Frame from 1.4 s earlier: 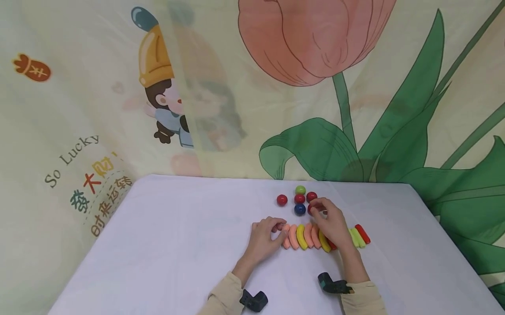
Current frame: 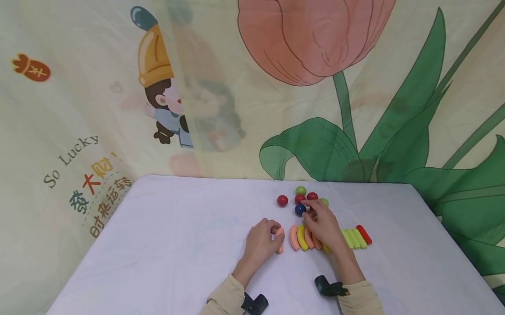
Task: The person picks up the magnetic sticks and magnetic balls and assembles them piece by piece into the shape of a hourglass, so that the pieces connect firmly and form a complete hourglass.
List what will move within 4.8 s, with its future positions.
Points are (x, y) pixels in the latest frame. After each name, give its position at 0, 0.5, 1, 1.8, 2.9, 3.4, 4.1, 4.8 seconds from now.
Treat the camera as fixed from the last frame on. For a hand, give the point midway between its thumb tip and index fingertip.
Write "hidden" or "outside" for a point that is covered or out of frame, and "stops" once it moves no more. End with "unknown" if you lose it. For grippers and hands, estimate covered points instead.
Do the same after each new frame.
pink curved magnetic stick: (279, 241) (274, 241) (264, 239) (258, 239) stops
blue magnetic ball: (300, 210) (300, 210) (300, 210) (300, 212) (299, 213) (303, 210) (292, 211) (280, 216)
left hand: (281, 233) (277, 232) (267, 230) (262, 230) stops
right hand: (302, 210) (301, 212) (300, 212) (300, 214) (299, 213) (301, 211) (291, 212) (280, 217)

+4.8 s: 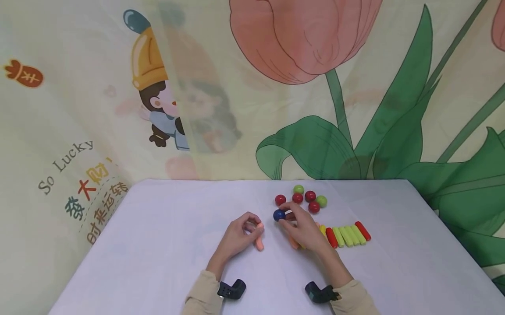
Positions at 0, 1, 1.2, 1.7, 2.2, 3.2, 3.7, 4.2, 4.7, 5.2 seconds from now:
pink curved magnetic stick: (258, 238) (259, 243) (259, 247) (260, 249) (259, 248) (256, 246) (259, 247) (260, 248) (263, 250) (265, 251)
blue magnetic ball: (279, 215) (268, 224) (266, 227) (266, 228) (264, 228) (259, 227) (258, 228) stops
pink curved magnetic stick: (292, 240) (292, 240) (292, 240) (292, 240) (292, 240) (292, 237) (284, 234) (282, 232) (281, 230) (279, 228)
right hand: (278, 216) (267, 225) (264, 227) (265, 227) (281, 222) (286, 233) (282, 233) stops

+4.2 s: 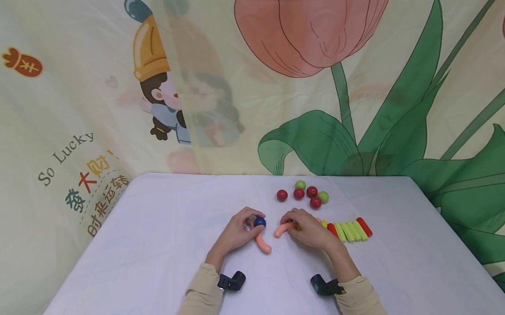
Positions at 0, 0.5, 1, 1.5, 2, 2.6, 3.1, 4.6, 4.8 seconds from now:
pink curved magnetic stick: (283, 227) (282, 225) (280, 223) (277, 223) (275, 220) (273, 217) stops
right hand: (281, 229) (280, 228) (280, 226) (277, 225) (277, 222) (269, 244) (269, 242) (270, 236) (275, 229)

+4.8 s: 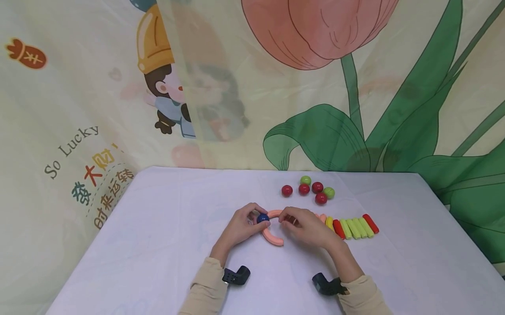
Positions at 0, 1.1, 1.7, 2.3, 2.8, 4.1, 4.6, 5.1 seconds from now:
red magnetic ball: (321, 199) (321, 199) (321, 199) (322, 199) (323, 202) (312, 206) (305, 209) (299, 212)
right hand: (280, 225) (302, 206) (312, 199) (319, 198) (320, 201) (310, 205) (303, 208) (297, 213)

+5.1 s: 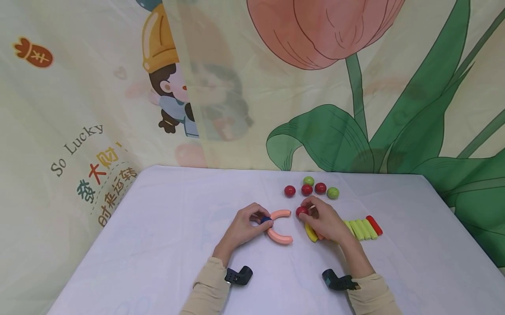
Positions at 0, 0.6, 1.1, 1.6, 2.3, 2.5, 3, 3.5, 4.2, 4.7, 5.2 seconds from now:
red magnetic ball: (301, 213) (296, 215) (293, 214) (293, 212) (293, 212) (293, 212) (289, 212) stops
left hand: (270, 222) (270, 221) (267, 214) (268, 218) (269, 220) (269, 220) (267, 216) (267, 210) (279, 212) stops
right hand: (300, 213) (294, 216) (292, 215) (292, 213) (292, 213) (294, 212) (302, 215) (303, 225) stops

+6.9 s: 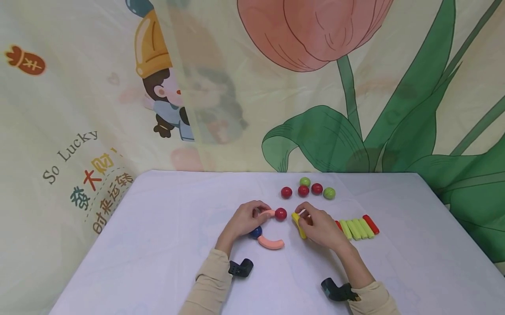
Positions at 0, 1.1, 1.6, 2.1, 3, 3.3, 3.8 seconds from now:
left hand: (269, 214) (267, 214) (267, 213) (268, 213) (270, 214) (275, 235) (276, 248)
right hand: (296, 219) (292, 218) (291, 218) (289, 219) (287, 222) (289, 227) (289, 232)

